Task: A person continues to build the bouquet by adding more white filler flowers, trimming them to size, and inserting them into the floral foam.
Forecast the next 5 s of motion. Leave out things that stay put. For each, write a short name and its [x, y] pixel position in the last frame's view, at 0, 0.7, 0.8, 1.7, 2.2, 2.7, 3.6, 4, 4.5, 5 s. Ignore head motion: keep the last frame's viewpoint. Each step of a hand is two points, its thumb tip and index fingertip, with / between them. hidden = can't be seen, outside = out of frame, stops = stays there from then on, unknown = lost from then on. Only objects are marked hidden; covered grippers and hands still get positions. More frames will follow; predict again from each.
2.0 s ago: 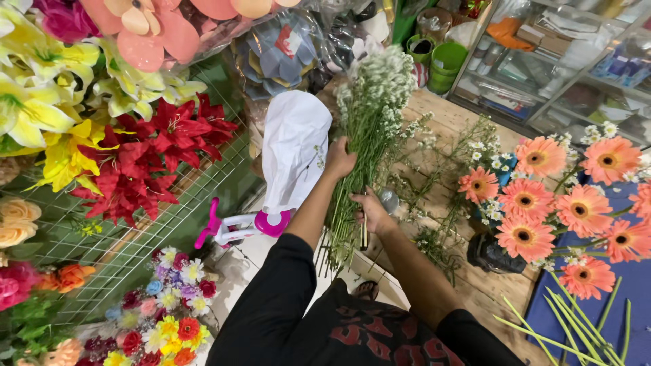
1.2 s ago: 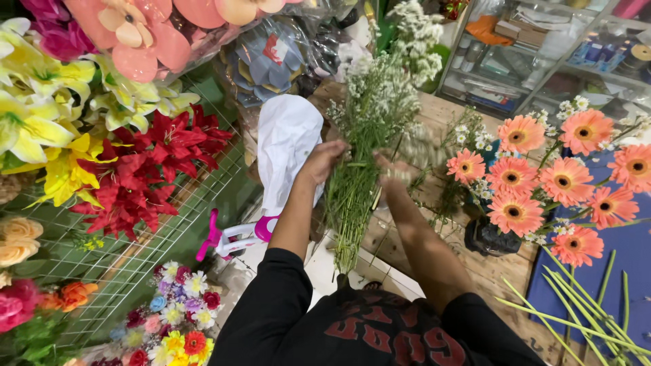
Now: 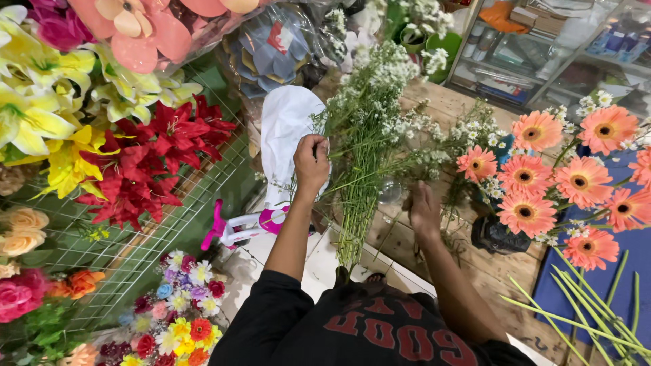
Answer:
long sprig of white daisies: [417, 39] [424, 46] [421, 47] [428, 156] [403, 51] [418, 58] [414, 41] [354, 105] [370, 100] [383, 98]
metal flower snips: hidden hidden hidden hidden hidden [421, 132] [346, 155] hidden hidden hidden
left hand: [323, 139]/[324, 140] [332, 152]/[330, 155] [329, 155]/[329, 157] [343, 145]/[341, 147] [333, 150]/[336, 151] [330, 154]/[335, 158] [342, 144]/[338, 144] [362, 161]/[362, 161] [364, 154]/[367, 153] [367, 146]/[367, 146]
right hand: [424, 183]/[406, 189] [380, 88]/[382, 77] [382, 82]/[380, 63] [343, 127]/[345, 148] [389, 85]/[410, 72] [348, 135]/[359, 129] [369, 136]/[375, 124] [362, 193]/[359, 179] [383, 164]/[384, 169] [413, 195]/[421, 187]

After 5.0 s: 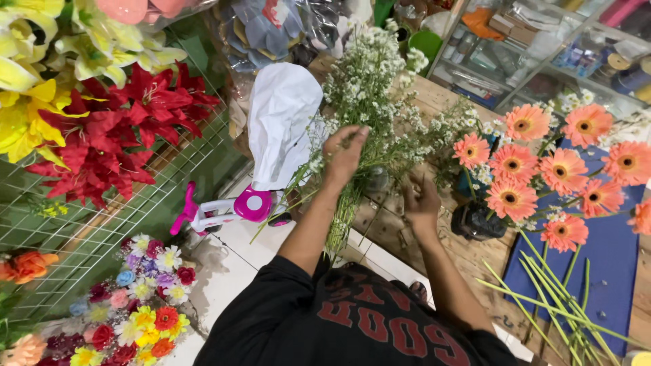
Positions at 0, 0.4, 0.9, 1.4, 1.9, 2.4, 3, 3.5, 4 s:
long sprig of white daisies: [387, 81] [430, 108] [412, 130] [457, 131] [416, 107] [418, 118] [402, 118] [412, 118] [403, 104]
metal flower snips: hidden [429, 154] hidden hidden hidden [489, 123] [425, 118] [433, 99] hidden
left hand: [368, 129]/[366, 129] [401, 156]/[404, 150] [366, 145]/[376, 142] [412, 176]/[420, 156] [408, 159]/[411, 154] [393, 164]/[399, 162] [393, 170]/[396, 168] [392, 161]/[393, 162] [365, 150]/[363, 167]
right hand: [405, 181]/[412, 174] [399, 144]/[411, 162] [408, 161]/[406, 168] [422, 157]/[424, 168] [407, 167]/[421, 158] [456, 112]/[454, 105] [422, 126]/[415, 121] [443, 98]/[437, 100] [457, 92]/[455, 96]

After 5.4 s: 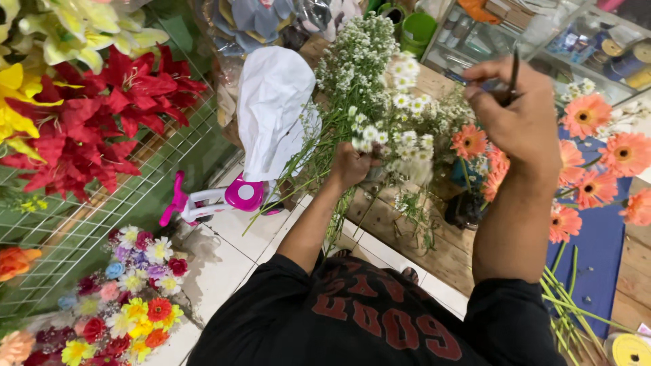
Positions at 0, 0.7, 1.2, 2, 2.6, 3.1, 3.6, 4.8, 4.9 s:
long sprig of white daisies: [397, 117] [403, 119] [412, 128] [404, 121] [410, 120] [418, 122] [423, 125] [379, 126] [322, 102]
short cluster of white daisies: hidden hidden hidden hidden hidden hidden hidden [429, 144] [433, 182]
metal flower snips: [513, 76] [476, 97] [566, 57] [456, 102] [570, 63] [464, 95] [472, 86] hidden hidden
left hand: [374, 154]/[374, 167] [379, 152]/[385, 159] [359, 155]/[368, 160] [354, 147]/[363, 143] [343, 149]/[348, 139] [346, 149]/[355, 140] [351, 148]/[358, 140] [385, 159]/[392, 156] [363, 140]/[368, 136]
right hand: [471, 88]/[461, 83] [447, 104]/[442, 103] [533, 64]/[527, 58] [419, 106]/[419, 100] [524, 48]/[517, 82] [430, 97]/[429, 94] [468, 87]/[457, 80] [406, 177]/[407, 191] [420, 197]/[419, 213]

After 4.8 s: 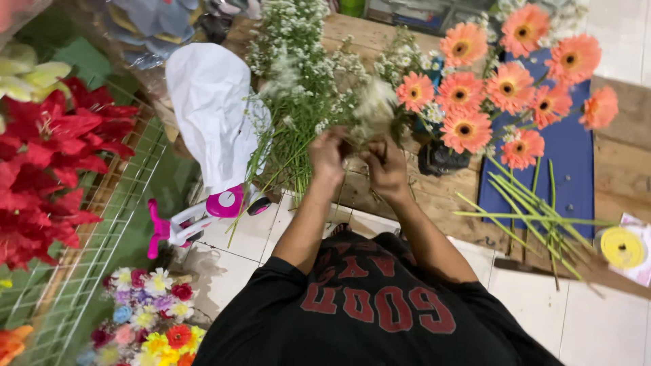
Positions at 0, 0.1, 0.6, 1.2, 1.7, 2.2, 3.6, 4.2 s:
long sprig of white daisies: [320, 102] [256, 93] [289, 167] [285, 166] [282, 163] [321, 163] [334, 156] [330, 155]
short cluster of white daisies: [374, 107] [390, 144] [376, 135] hidden hidden [411, 147] [459, 156] [462, 156]
metal flower snips: hidden hidden [397, 177] hidden hidden [374, 160] [384, 157] [381, 157]
left hand: [339, 133]/[345, 128] [312, 119]/[315, 114] [375, 162]/[370, 161] [348, 147]/[348, 151] [338, 139]/[341, 151] [387, 175]/[389, 183] [394, 162]/[404, 172] [393, 163]/[401, 174]
right hand: [362, 148]/[366, 161] [382, 163]/[385, 179] [384, 178]/[384, 188] [407, 156]/[386, 155] [394, 156]/[394, 137] [402, 166]/[405, 158] [447, 165]/[449, 166] [443, 165]/[449, 161]

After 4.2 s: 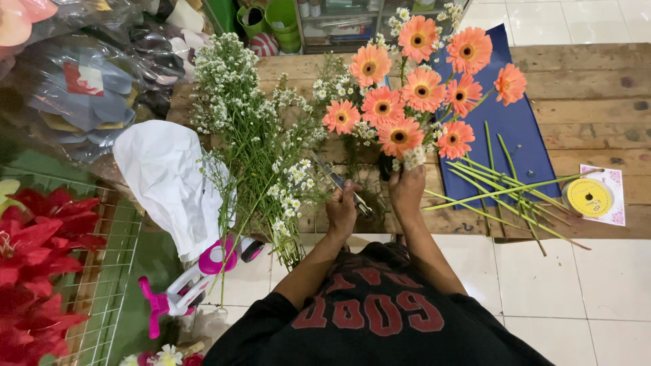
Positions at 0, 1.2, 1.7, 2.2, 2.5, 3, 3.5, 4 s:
short cluster of white daisies: [413, 158] [392, 165] [386, 156] [396, 161] [403, 158] stops
right hand: [399, 171]/[403, 165] [401, 169]/[403, 164] [398, 167]/[407, 161] [401, 168]/[413, 159] [401, 167]/[413, 159] [402, 165]/[412, 167] [401, 167]/[411, 165] [401, 166]/[418, 153]

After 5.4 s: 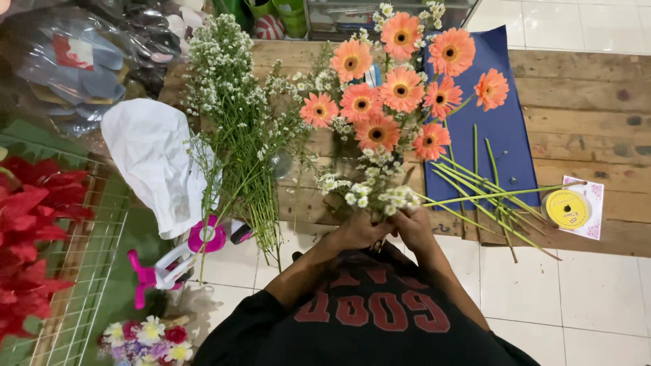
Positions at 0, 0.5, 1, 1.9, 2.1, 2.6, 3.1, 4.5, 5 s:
long sprig of white daisies: [368, 191] [473, 130] [637, 153] [575, 136] [553, 142] [613, 66] [389, 20] [355, 78] [349, 77]
metal flower snips: [376, 244] [495, 190] [538, 178] [428, 175] [409, 181] [348, 146] [286, 145] [320, 142] [317, 142]
left hand: [405, 214]/[402, 220] [455, 185]/[452, 191] [496, 200]/[479, 155] [457, 191]/[457, 193] [438, 192]/[436, 191] [380, 161]/[383, 148] [311, 141]/[316, 134] [335, 138]/[341, 138] [332, 143]/[337, 143]
right hand: [392, 213]/[387, 220] [462, 207]/[469, 184] [504, 187]/[500, 185] [516, 164]/[492, 169] [487, 168]/[489, 152] [551, 88]/[530, 84] [385, 44]/[384, 11] [370, 99]/[373, 84] [366, 94]/[364, 83]

